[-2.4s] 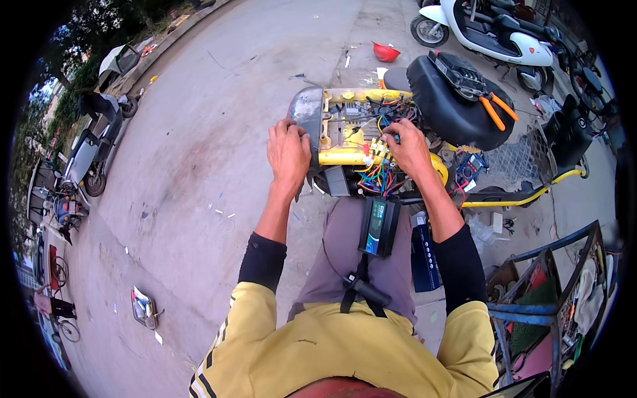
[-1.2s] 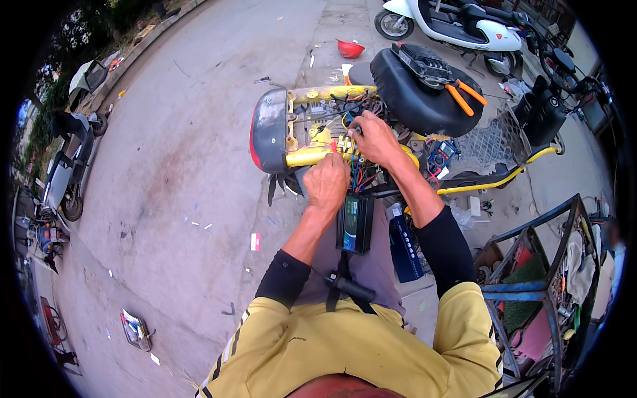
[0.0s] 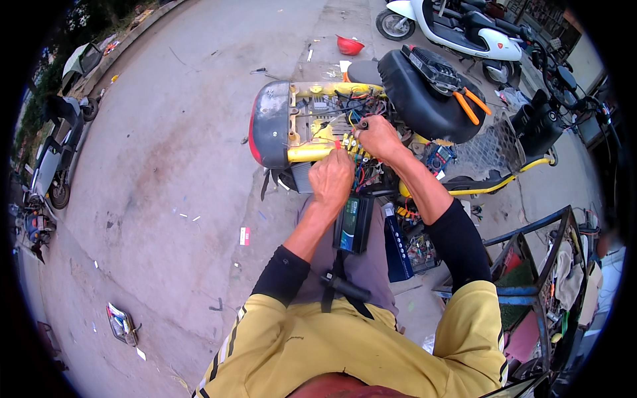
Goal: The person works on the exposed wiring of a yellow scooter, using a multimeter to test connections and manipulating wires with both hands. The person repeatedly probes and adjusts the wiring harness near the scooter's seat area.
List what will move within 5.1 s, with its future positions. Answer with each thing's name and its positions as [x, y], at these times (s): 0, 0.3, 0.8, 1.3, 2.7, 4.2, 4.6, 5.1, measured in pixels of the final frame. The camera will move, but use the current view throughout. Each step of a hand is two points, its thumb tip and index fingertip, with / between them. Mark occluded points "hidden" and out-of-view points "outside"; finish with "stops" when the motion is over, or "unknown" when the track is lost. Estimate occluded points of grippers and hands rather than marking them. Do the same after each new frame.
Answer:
teal and black socket driver: [362, 125] [363, 123] [370, 132] [372, 149] [376, 143] [367, 127] [366, 128] [373, 125]
left hand: [347, 157]/[341, 161] [346, 157]/[340, 160] [348, 128]/[352, 122] [350, 133]/[350, 131] [349, 129]/[351, 127] [342, 158]/[334, 160] [341, 160]/[336, 159] [325, 169]/[323, 165]
right hand: [354, 133]/[360, 130] [354, 132]/[358, 133] [357, 139]/[359, 130] [358, 153]/[362, 145] [359, 141]/[360, 134] [357, 133]/[359, 128] [356, 135]/[355, 129] [365, 132]/[359, 123]

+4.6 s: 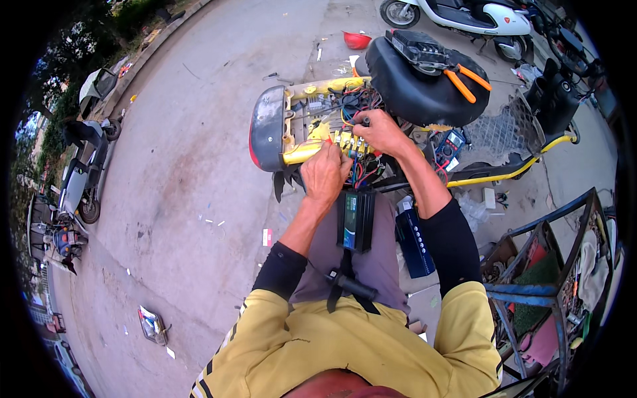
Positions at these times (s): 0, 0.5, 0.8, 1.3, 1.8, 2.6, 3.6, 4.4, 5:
yellow wire with ring terminal: hidden [331, 167] [322, 174] [323, 174] [323, 177] [310, 169] [301, 173] stops
left hand: [342, 156]/[336, 156] [326, 167]/[323, 163] [317, 185]/[319, 181] [326, 189]/[330, 181] [323, 175]/[328, 165] [302, 162]/[305, 161] [346, 185]/[348, 176] [348, 173]/[351, 174] [344, 178]/[337, 180]

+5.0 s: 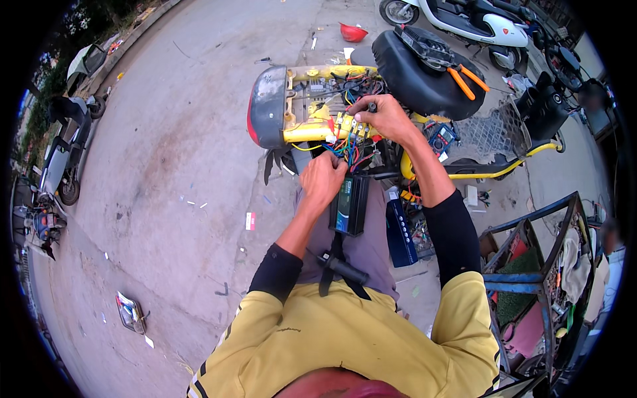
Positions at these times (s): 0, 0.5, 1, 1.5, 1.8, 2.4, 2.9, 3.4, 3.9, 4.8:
teal and black socket driver: [371, 107] [372, 107] [370, 110] [369, 113] [364, 115] [360, 110] [349, 103] [350, 102] [352, 104] [355, 107]
bundle of multicolored wires: [350, 153] [355, 154] [359, 153] [364, 155] [362, 155] [360, 152] [356, 154] [351, 151] [355, 152] [361, 150]
left hand: [338, 161]/[331, 164] [342, 147]/[339, 142] [348, 145]/[345, 141] [350, 148]/[341, 144] [348, 148]/[341, 145] [347, 150]/[340, 145] [336, 154]/[328, 150] [327, 151]/[323, 151] [339, 141]/[334, 142] [340, 136]/[334, 136]
right hand: [357, 119]/[353, 113] [357, 118]/[353, 112] [355, 120]/[350, 113] [354, 120]/[350, 114] [350, 120]/[347, 113] [353, 119]/[354, 107] [351, 115]/[348, 99] [349, 114]/[348, 100] [352, 115]/[350, 105] [347, 120]/[352, 106]

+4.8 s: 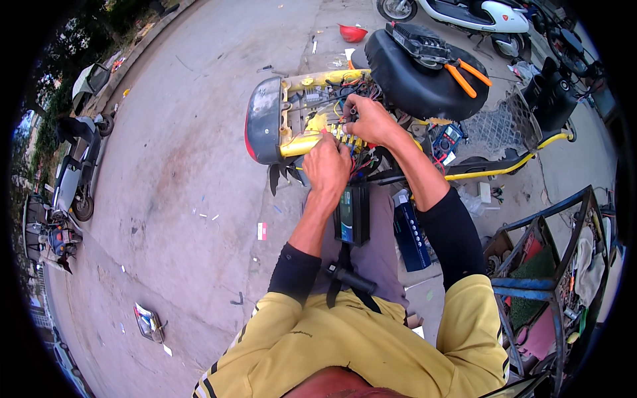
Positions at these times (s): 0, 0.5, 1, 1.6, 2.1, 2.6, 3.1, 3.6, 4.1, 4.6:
teal and black socket driver: [352, 113] [352, 114] [354, 115] [404, 135] [457, 366] [450, 371] [438, 357] [419, 323] [419, 315] [395, 338]
yellow terminal block: [342, 135] [342, 134] [344, 135] [349, 136] stops
left hand: [340, 145]/[334, 146] [343, 152]/[340, 143] [266, 128]/[265, 123] [332, 140]/[331, 134] [346, 137]/[344, 130] [346, 136]/[344, 129] [347, 134]/[344, 129] [344, 135]/[342, 129] stops
right hand: [346, 128]/[349, 113] [348, 129]/[351, 114] [350, 128]/[353, 115] [381, 131]/[380, 121] outside outside outside outside [467, 380]/[445, 372] outside

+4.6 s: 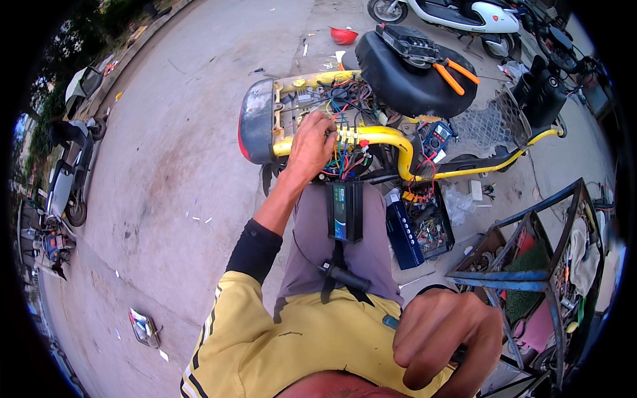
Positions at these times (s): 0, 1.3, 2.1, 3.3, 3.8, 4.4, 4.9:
teal and black socket driver: [394, 323] [389, 174] [372, 135] [347, 122] [338, 122] [340, 113] [337, 123]
right hand: outside [400, 159]/[393, 150] [378, 134]/[374, 121] [336, 127]/[337, 112] [341, 127]/[336, 114] [332, 120]/[335, 115] [340, 128]/[328, 122]

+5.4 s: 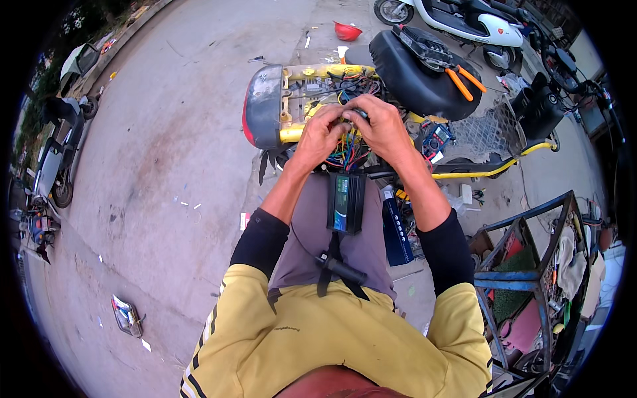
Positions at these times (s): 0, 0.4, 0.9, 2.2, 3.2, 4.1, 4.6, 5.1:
teal and black socket driver: [358, 113] [345, 117] [359, 98] [355, 100] [339, 109] [343, 100] [349, 100] [355, 100]
yellow terminal block: [347, 135] [346, 136] [347, 129] [347, 127] [349, 127] [345, 131] [335, 133] [362, 121]
left hand: [343, 122]/[347, 112] [339, 125]/[345, 113] [329, 159]/[322, 148] [338, 134]/[336, 113] [339, 136]/[336, 116] [339, 118]/[337, 107] [336, 117]/[335, 105] [347, 120]/[348, 115]
right hand: [348, 114]/[348, 105] [345, 119]/[344, 116] [354, 98]/[350, 98] [347, 105]/[349, 101] [343, 108]/[336, 105] [338, 106]/[336, 97] [334, 111]/[332, 100] [359, 102]/[352, 90]

